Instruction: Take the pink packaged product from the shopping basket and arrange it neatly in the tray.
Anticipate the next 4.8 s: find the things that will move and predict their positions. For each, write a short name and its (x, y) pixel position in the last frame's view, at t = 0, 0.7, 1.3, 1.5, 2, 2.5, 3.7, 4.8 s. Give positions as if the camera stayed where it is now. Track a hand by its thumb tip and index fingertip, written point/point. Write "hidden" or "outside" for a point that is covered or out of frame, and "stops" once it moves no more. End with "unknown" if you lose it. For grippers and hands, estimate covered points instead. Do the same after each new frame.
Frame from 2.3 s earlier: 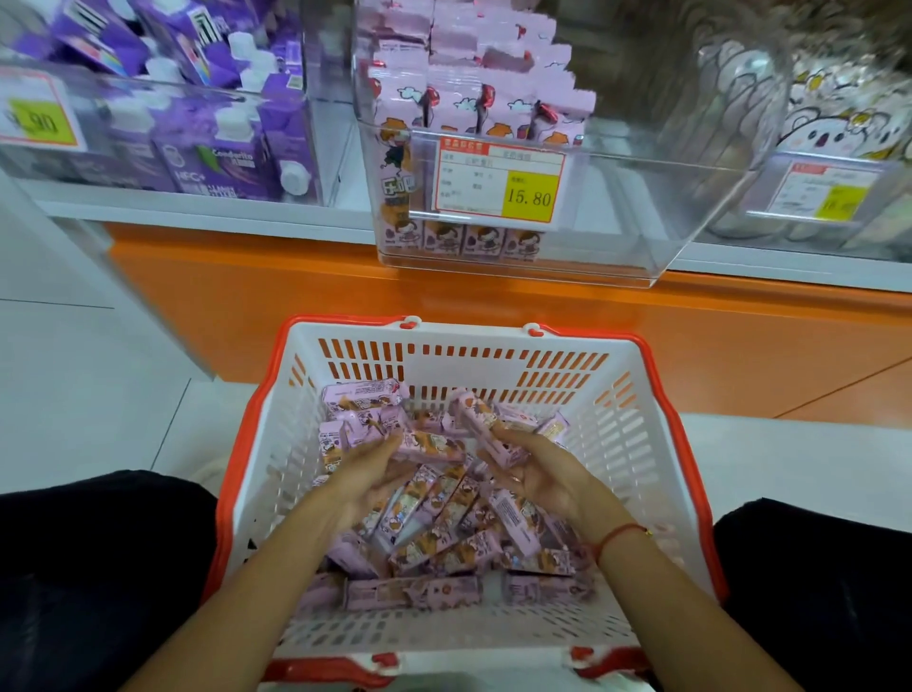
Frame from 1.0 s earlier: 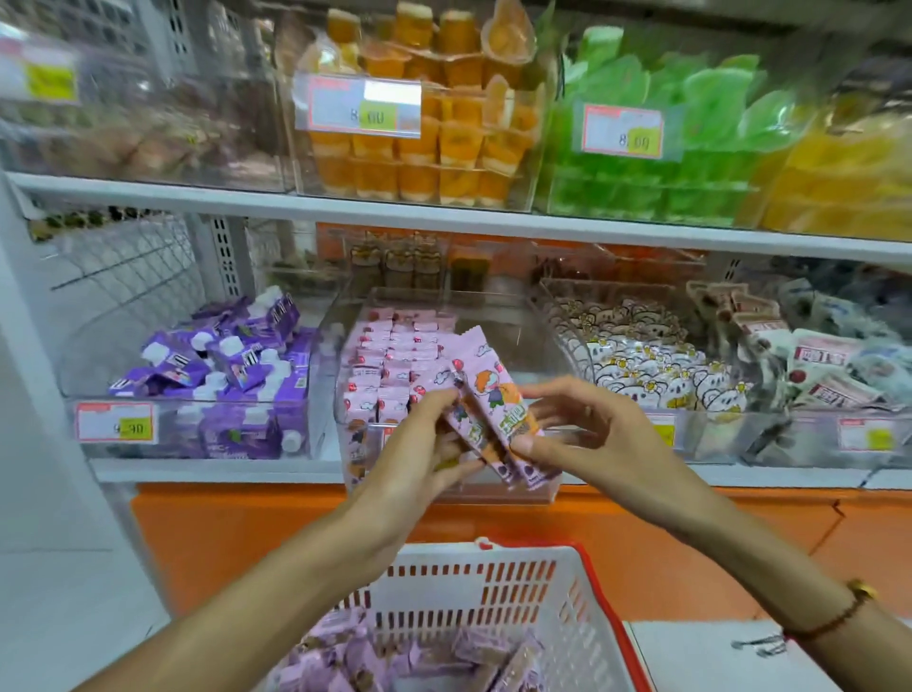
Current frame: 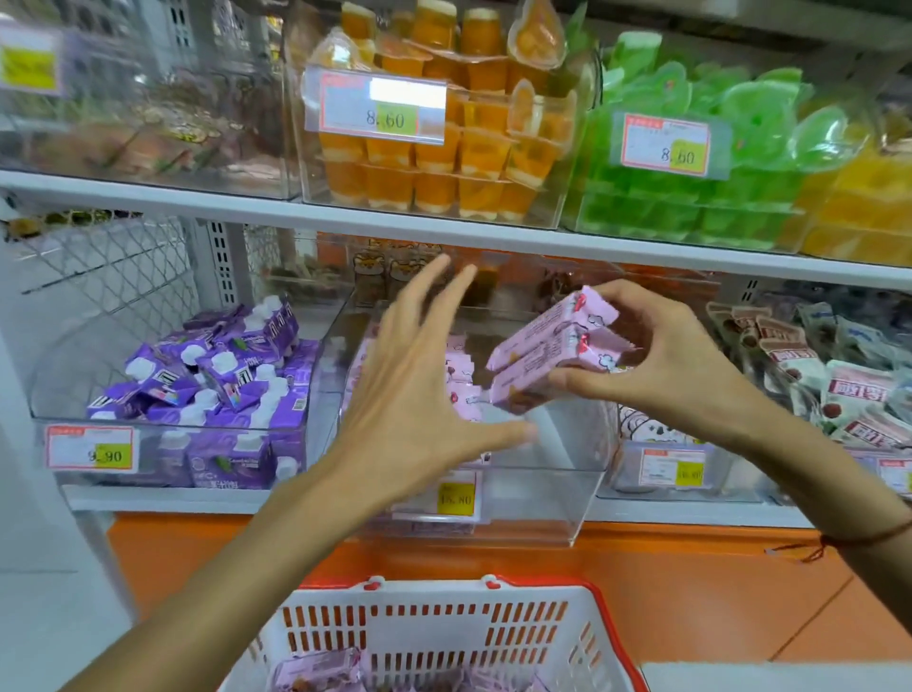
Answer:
pink snack pack: (549, 325) (473, 340) (475, 340) (477, 341) (483, 342) (483, 342) (483, 342) hidden
pink snack pack: (556, 365) (476, 354) (474, 353) (474, 355) (481, 357) (481, 357) (481, 357) hidden
pink snack pack: hidden hidden hidden hidden hidden hidden (405, 681) (511, 492)
pink snack pack: hidden hidden hidden hidden hidden hidden outside (578, 495)
left hand: (535, 429)/(480, 271) (359, 385)/(357, 347) (358, 382)/(360, 347) (358, 385)/(358, 345) (358, 382)/(358, 347) (488, 575)/(480, 580) (388, 672)/(387, 675) (528, 509)/(569, 476)
right hand: (547, 379)/(559, 318) (477, 381)/(475, 360) (470, 380)/(473, 366) (475, 375)/(480, 359) (492, 363)/(497, 352) (506, 648)/(489, 622) (497, 630)/(477, 653) (574, 483)/(541, 450)

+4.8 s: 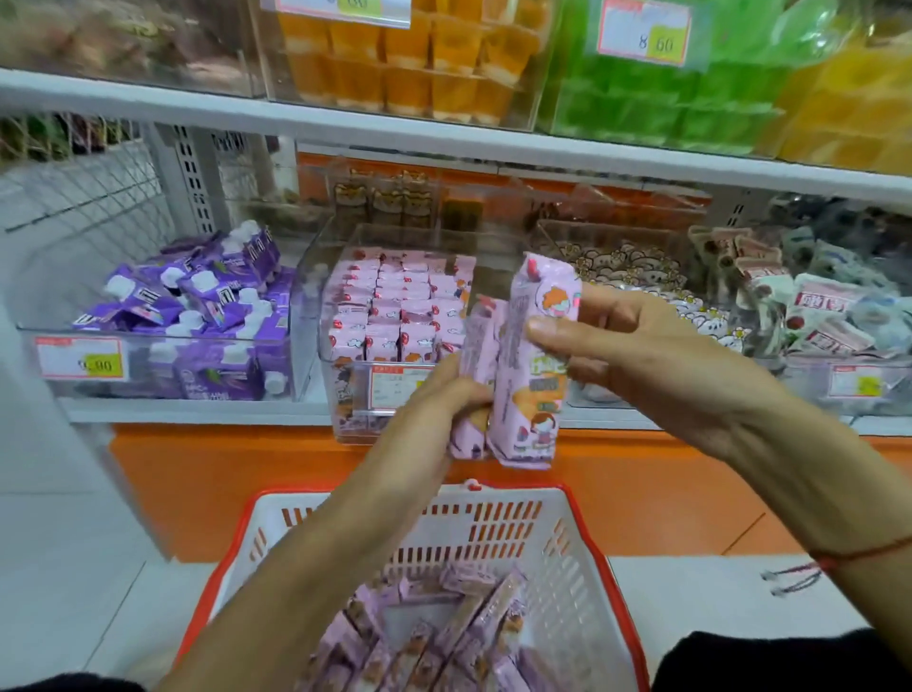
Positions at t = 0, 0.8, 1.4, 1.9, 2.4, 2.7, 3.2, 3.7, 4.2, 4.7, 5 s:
pink snack pack: (477, 374) (480, 221) (471, 275) (462, 285) (464, 287) (462, 285) (462, 285) hidden hidden hidden hidden
pink snack pack: (533, 361) (512, 228) (464, 290) (460, 299) (460, 300) (459, 301) (459, 301) hidden hidden hidden hidden
pink snack pack: hidden hidden hidden hidden hidden hidden hidden hidden (398, 593) (418, 482) (457, 439)
pink snack pack: hidden hidden hidden hidden hidden hidden hidden hidden (460, 607) (538, 422) (503, 377)
left hand: (493, 389)/(530, 356) (440, 266)/(351, 156) (326, 279)/(330, 264) (326, 276)/(336, 272) (326, 276)/(338, 269) (332, 276)/(335, 270) (429, 456)/(431, 464) outside (400, 553)/(392, 559) (435, 456)/(430, 465) (474, 422)/(483, 415)
right hand: (526, 344)/(504, 332) (486, 255)/(495, 213) (461, 316)/(466, 305) (464, 324)/(453, 313) (460, 324)/(455, 296) (466, 310)/(463, 261) (492, 562)/(480, 543) outside/(471, 630) (465, 606)/(492, 591) (545, 459)/(569, 418) (520, 415)/(514, 346)

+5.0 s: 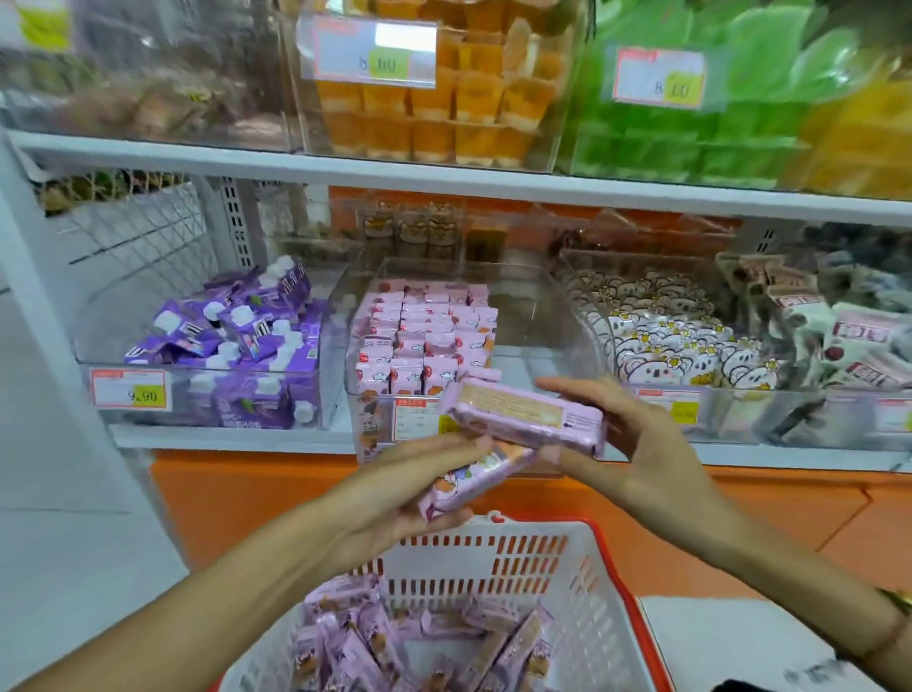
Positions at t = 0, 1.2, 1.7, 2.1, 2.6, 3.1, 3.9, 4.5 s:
pink snack pack: (477, 477) (470, 389) (477, 338) (513, 267) (491, 319) stops
pink snack pack: (523, 415) (505, 338) (501, 352) (539, 242) (489, 341) (493, 346) (485, 340) (485, 340)
left hand: (494, 459)/(504, 451) (422, 309)/(489, 319) (534, 339)/(504, 335) (456, 233)/(393, 175) (363, 315)/(363, 301) (363, 318)/(364, 302) (362, 323)/(359, 311) (425, 659)/(431, 657)
right hand: (540, 453)/(533, 384) (560, 333)/(540, 340) (496, 395)/(482, 351) (494, 303)/(501, 234) (490, 379)/(490, 368) (493, 370)/(499, 344) (515, 348)/(507, 313) (503, 639)/(505, 637)

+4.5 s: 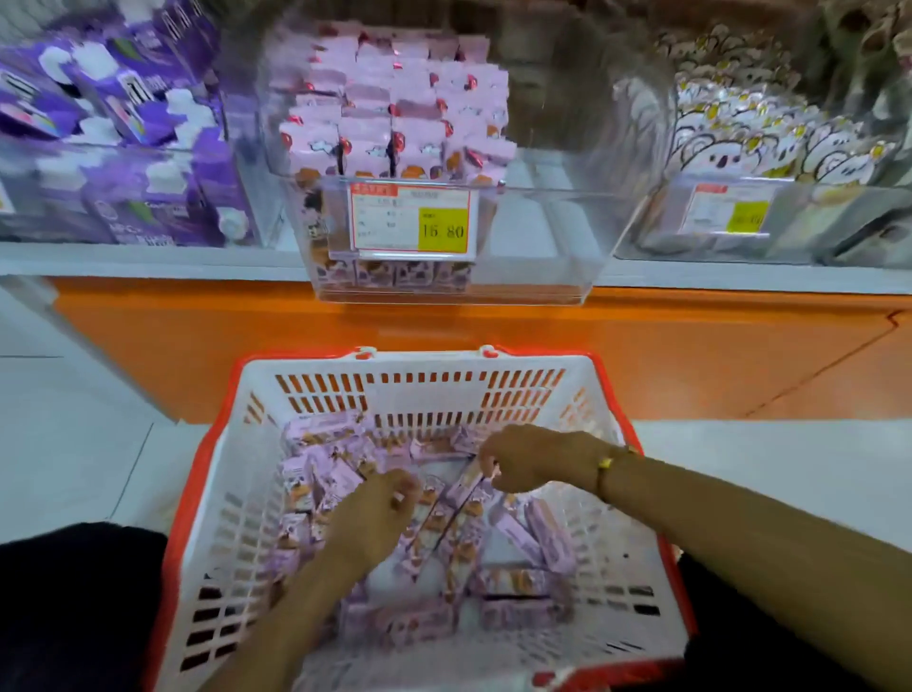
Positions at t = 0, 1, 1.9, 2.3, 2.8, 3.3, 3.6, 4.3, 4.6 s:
pink snack pack: hidden (404, 429) (512, 143) outside (508, 113) (504, 135) (497, 130) hidden hidden
pink snack pack: (465, 485) (476, 431) (622, 86) outside (507, 143) (507, 165) (490, 160) hidden hidden
left hand: (415, 484)/(421, 482) (394, 414)/(389, 421) (593, 258)/(551, 44) outside (275, 62)/(275, 52) (291, 75)/(269, 46) (312, 75)/outside (517, 127)/(524, 106) (530, 118)/(522, 81)
right hand: (495, 467)/(496, 464) (468, 452)/(471, 439) (548, 208)/outside outside (495, 197)/(483, 118) (506, 206)/(493, 159) (489, 198)/(490, 187) (559, 204)/(534, 176) (570, 203)/(549, 168)

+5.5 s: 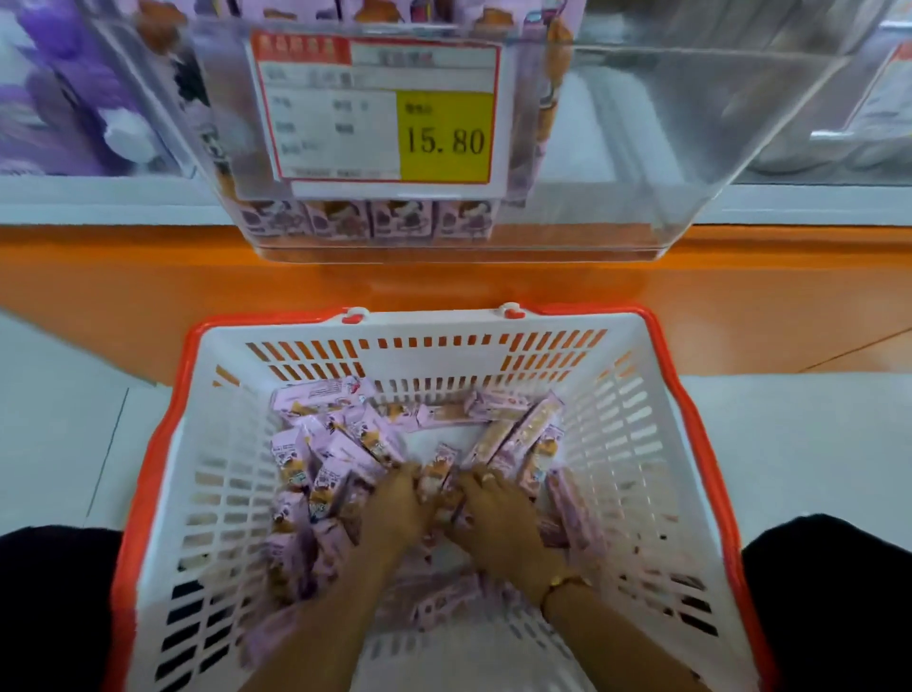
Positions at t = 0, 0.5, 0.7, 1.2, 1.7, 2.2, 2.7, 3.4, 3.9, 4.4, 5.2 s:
pink snack pack: (436, 472) (408, 479) (401, 480) (362, 302) hidden outside (570, 38) (608, 23) stops
pink snack pack: hidden (434, 524) (437, 539) (505, 477) hidden hidden outside outside outside outside outside
left hand: (441, 483)/(429, 487) (407, 492)/(387, 472) (402, 490)/(392, 463) (398, 350)/(414, 264) unknown
right hand: (444, 516)/(448, 469) (440, 527)/(437, 468) (450, 526)/(449, 484) (517, 474)/(508, 421) unknown

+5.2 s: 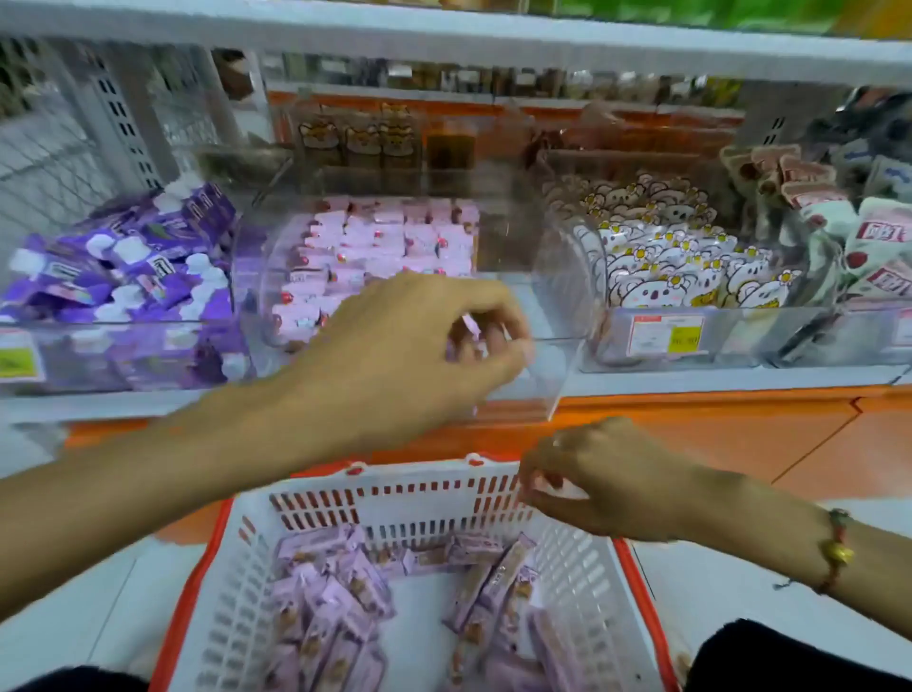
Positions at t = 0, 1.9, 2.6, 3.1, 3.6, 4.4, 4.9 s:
pink snack pack: hidden (450, 508) (537, 434) (518, 393) (528, 432) (507, 234) (480, 188)
pink snack pack: hidden (547, 482) (596, 409) (585, 383) (563, 428) (530, 239) (494, 185)
left hand: (534, 344)/(532, 338) (460, 487)/(483, 494) (559, 398)/(582, 369) (523, 379)/(534, 360) (584, 435)/(599, 379) (532, 245)/(501, 140) (498, 196)/(493, 147)
right hand: (521, 488)/(524, 481) (508, 477)/(482, 476) (564, 332)/(605, 355) (643, 347)/(603, 324) (574, 411)/(584, 364) (554, 302)/(520, 219) (517, 340)/(515, 325)

